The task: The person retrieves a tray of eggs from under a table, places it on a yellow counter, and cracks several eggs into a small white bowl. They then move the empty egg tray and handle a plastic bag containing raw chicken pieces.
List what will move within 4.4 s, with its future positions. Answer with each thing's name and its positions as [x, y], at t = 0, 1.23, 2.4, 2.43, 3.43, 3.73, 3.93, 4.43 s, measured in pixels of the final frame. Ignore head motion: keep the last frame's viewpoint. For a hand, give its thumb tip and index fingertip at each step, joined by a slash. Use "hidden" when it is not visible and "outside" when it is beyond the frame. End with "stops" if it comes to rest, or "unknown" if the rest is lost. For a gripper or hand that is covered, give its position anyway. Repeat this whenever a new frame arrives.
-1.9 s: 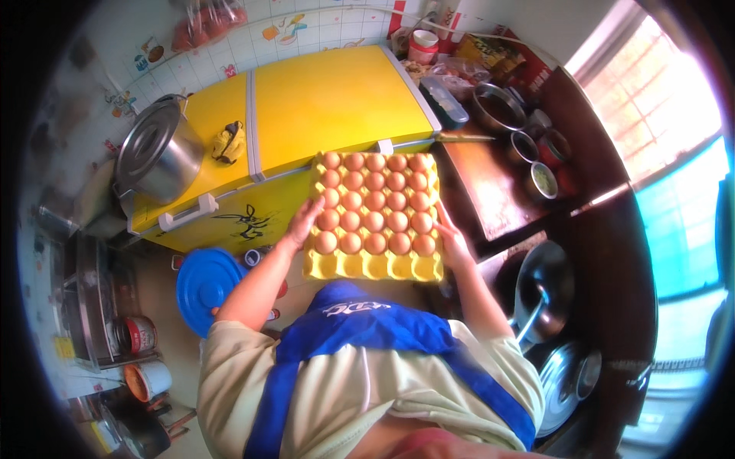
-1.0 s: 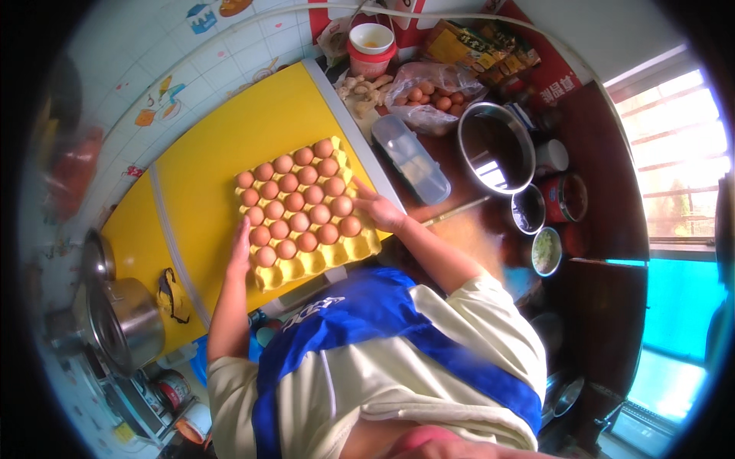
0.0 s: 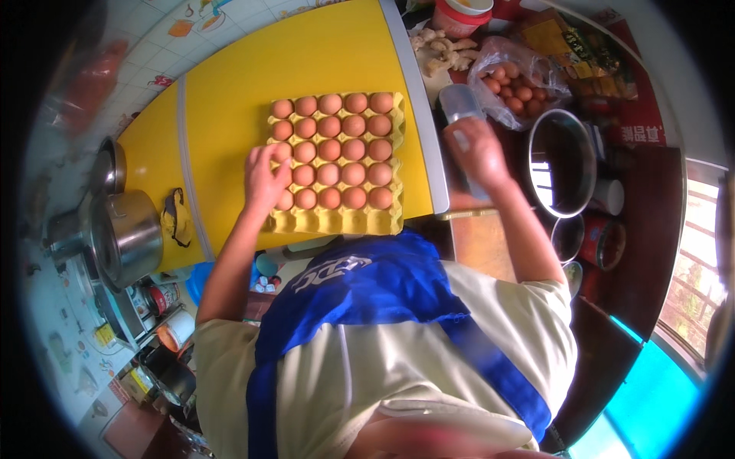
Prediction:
clear plastic bag of eggs: [517, 83] [517, 83] [517, 83] [517, 83] [447, 125] [434, 134] stops
brown egg: [354, 173] [319, 183] [439, 129] [438, 130] [433, 140] hidden hidden hidden
brown egg: [381, 102] [381, 102] [381, 102] [381, 102] [381, 102] [381, 102] [381, 102] [332, 162]
brown egg: [356, 102] [356, 102] [356, 102] [356, 102] [356, 102] [356, 102] [356, 102] [313, 162]
brown egg: [354, 125] [354, 125] [354, 125] [354, 125] [354, 125] [354, 125] [354, 125] [311, 181]
left hand: [290, 163]/[281, 151] [313, 188]/[314, 177] [312, 201]/[317, 197] [312, 202]/[318, 197] [307, 209]/[311, 203] [291, 195]/[290, 186] [299, 186]/[298, 171] [310, 184]/[312, 174]
right hand: [452, 143]/[452, 127] [356, 207]/[347, 186] [429, 135]/[441, 121] [430, 134]/[442, 122] [453, 92]/[452, 88] [424, 121]/[421, 112] [355, 170]/[351, 157] [334, 168]/[335, 159]

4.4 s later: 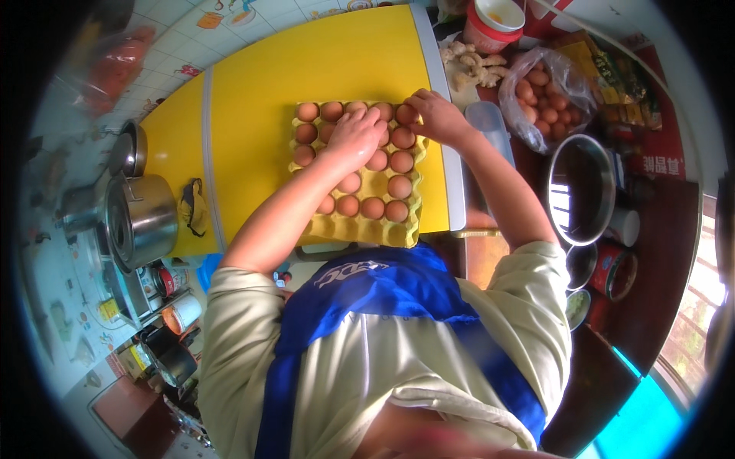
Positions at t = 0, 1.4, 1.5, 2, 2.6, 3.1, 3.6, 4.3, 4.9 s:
clear plastic bag of eggs: [547, 99] [547, 99] [553, 106] [563, 110] [553, 113] [534, 110] stops
brown egg: [408, 114] [529, 109] [526, 109] hidden hidden hidden hidden hidden hidden
brown egg: [382, 111] [432, 95] [455, 87] [557, 93] hidden hidden hidden hidden hidden
brown egg: [378, 135] [431, 107] [456, 99] [564, 101] hidden hidden hidden hidden hidden
brown egg: [403, 138] [403, 138] [403, 138] [403, 138] [403, 138] [403, 138] [391, 148] [488, 120] [518, 95]
brown egg: [371, 109] [371, 109] [371, 109] [371, 109] [371, 109] [371, 109] [340, 148] [474, 120] [515, 83]
left hand: [375, 140]/[380, 128] [377, 123]/[382, 112] [394, 117]/[399, 102] [547, 100]/[544, 87] [541, 82]/[540, 86] [355, 118]/[357, 110] [344, 145]/[352, 138] [455, 130]/[459, 114] [476, 92]/[475, 91]
right hand: [411, 123]/[412, 111] [528, 115]/[530, 99] [543, 107]/[544, 94] [573, 100]/[569, 79] [569, 102]/[565, 80] [521, 109]/[519, 97] [396, 160]/[394, 142] [500, 120]/[472, 112] [508, 104]/[511, 92]

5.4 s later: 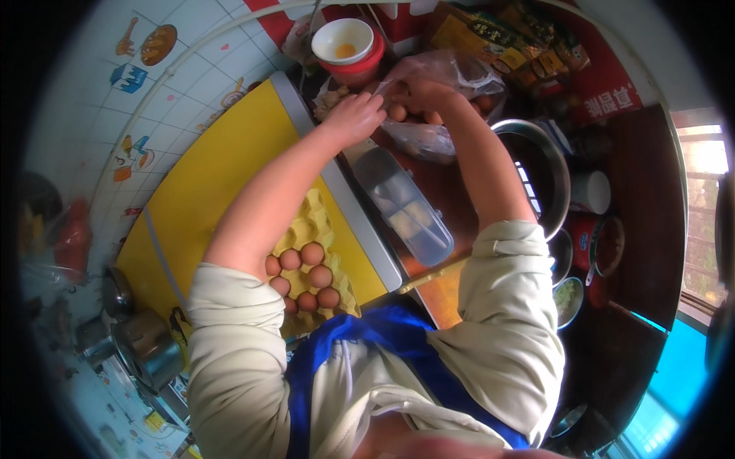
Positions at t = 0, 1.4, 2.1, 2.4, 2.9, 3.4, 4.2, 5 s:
brown egg: [312, 254] [317, 247] [424, 112] [433, 86] [439, 79] hidden hidden hidden
brown egg: [291, 259] [293, 256] [414, 119] [445, 90] hidden hidden hidden hidden
brown egg: [258, 220] [258, 220] [258, 220] [258, 220] [258, 220] [258, 220] [257, 212] [455, 126]
brown egg: [246, 247] [246, 247] [246, 247] [246, 247] [246, 247] [246, 247] [243, 245] [471, 115]
left hand: [375, 119]/[373, 119] [301, 260]/[296, 243] [388, 159]/[383, 130] [410, 141]/[413, 128] [394, 160]/[400, 143] [220, 238]/[214, 223] [251, 247]/[241, 237] [368, 210]/[365, 191]
right hand: [397, 98]/[397, 91] [332, 253]/[319, 232] [426, 121]/[421, 114] [427, 92]/[439, 75] [448, 71]/[446, 62] [406, 97]/[399, 88] [258, 224]/[261, 203] [450, 128]/[455, 112]

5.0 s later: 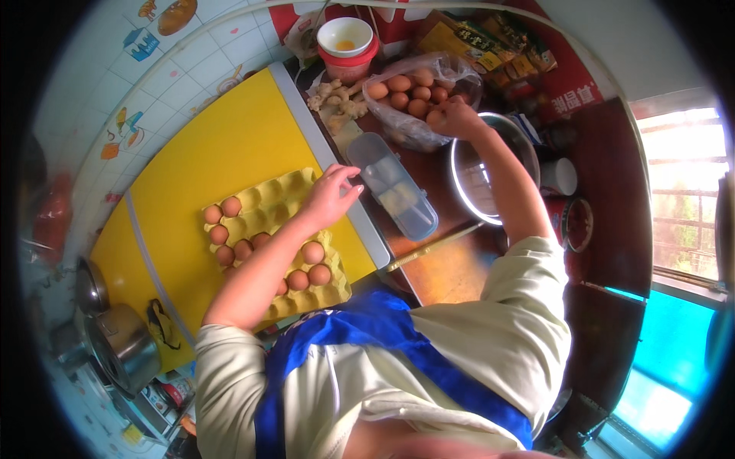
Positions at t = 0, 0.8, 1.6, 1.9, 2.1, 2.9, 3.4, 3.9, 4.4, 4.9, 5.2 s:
small white bowl: [345, 38] [345, 38] [345, 38] [345, 38] [345, 38] [345, 38] [345, 38] [345, 38] [345, 38] [351, 37] [328, 83]
cracked brown egg: [312, 252] [312, 252] [312, 252] [314, 250] [314, 251] [317, 228] [317, 231] [318, 229] [320, 233] [329, 235] [320, 237]
brown egg: [297, 280] [297, 280] [297, 280] [300, 278] [298, 280] [284, 257] [290, 263] stops
left hand: [359, 189]/[356, 172] [332, 199]/[333, 186] [260, 268]/[256, 263] [309, 283]/[302, 271] [306, 282]/[297, 269] [297, 259]/[283, 244] [299, 269]/[288, 255] [297, 263]/[287, 251] [293, 227]/[287, 211] [346, 44]/[343, 51] [310, 88]/[313, 90]
right hand: [433, 119]/[438, 106] [429, 123]/[430, 109] [334, 236]/[322, 220] [330, 256]/[309, 237] [326, 253]/[312, 234] [320, 222]/[324, 217] [322, 230]/[326, 218] [322, 221]/[324, 217] [324, 223]/[324, 222] [323, 232]/[324, 229] [327, 229]/[324, 230]

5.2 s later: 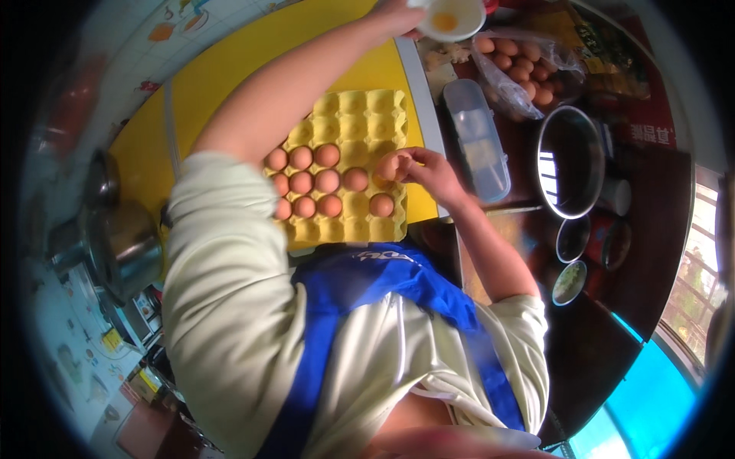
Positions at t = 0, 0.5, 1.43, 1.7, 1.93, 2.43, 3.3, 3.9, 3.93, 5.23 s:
small white bowl: [450, 16] [313, 172] [363, 187] [362, 189] [336, 190] [301, 196] [369, 262] [334, 279] [328, 278] [207, 197]
cracked brown egg: [393, 166] [406, 161] [376, 163] [373, 164] [342, 162] [301, 180] [414, 263] hidden hidden hidden
left hand: [426, 14]/[425, 18] [306, 155]/[314, 136] [355, 168]/[363, 152] [352, 170]/[361, 155] [329, 174]/[339, 161] [292, 184]/[301, 167] [353, 246]/[365, 227] [309, 270]/[318, 251] [303, 270]/[311, 251] [341, 194]/[336, 171]
right hand: [402, 160]/[396, 160] [417, 151]/[407, 152] [393, 167]/[390, 141] [390, 168]/[386, 142] [362, 164]/[354, 137] [326, 182]/[310, 158] [428, 265]/[424, 248] [441, 245]/[439, 243] [445, 242]/[442, 240] [388, 216]/[390, 191]

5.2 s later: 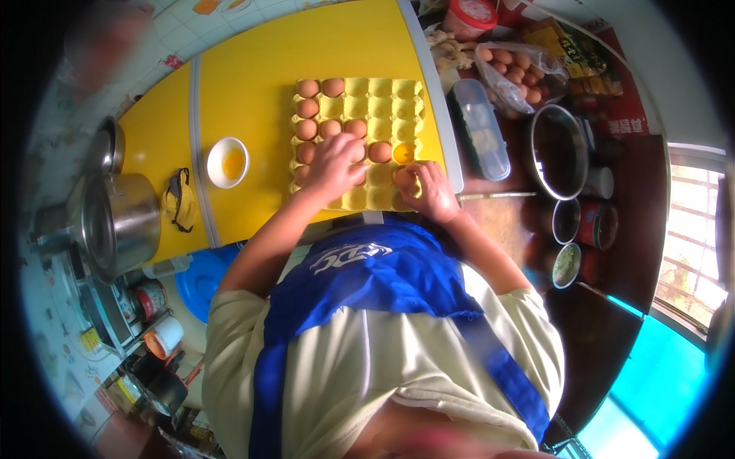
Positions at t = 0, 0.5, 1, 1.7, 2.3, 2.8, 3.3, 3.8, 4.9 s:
brown egg: [380, 151] [378, 147] [524, 87] [528, 81] hidden hidden hidden hidden hidden
brown egg: [404, 179] [423, 158] [536, 94] [536, 85] hidden hidden hidden hidden hidden
brown egg: [355, 129] [355, 129] [355, 129] [355, 129] [357, 128] [397, 96] [520, 69] [506, 63] hidden
brown egg: [356, 150] [356, 150] [356, 150] [356, 150] [349, 152] [370, 125] [511, 76] [497, 71] hidden
left hand: [365, 166]/[364, 143] [378, 156]/[371, 137] [406, 145]/[405, 126] [318, 136]/[314, 128] [354, 157]/[350, 147] [368, 138]/[356, 120] [478, 97]/[483, 77] [480, 87]/[482, 90] [485, 77]/[490, 81]
right hand: [406, 191]/[411, 165] [427, 160]/[414, 154] [523, 87]/[519, 83] [525, 81]/[530, 68] [357, 143]/[356, 134] [406, 92]/[386, 97] [525, 72]/[512, 69] [495, 80]/[496, 64] [494, 89]/[493, 90]

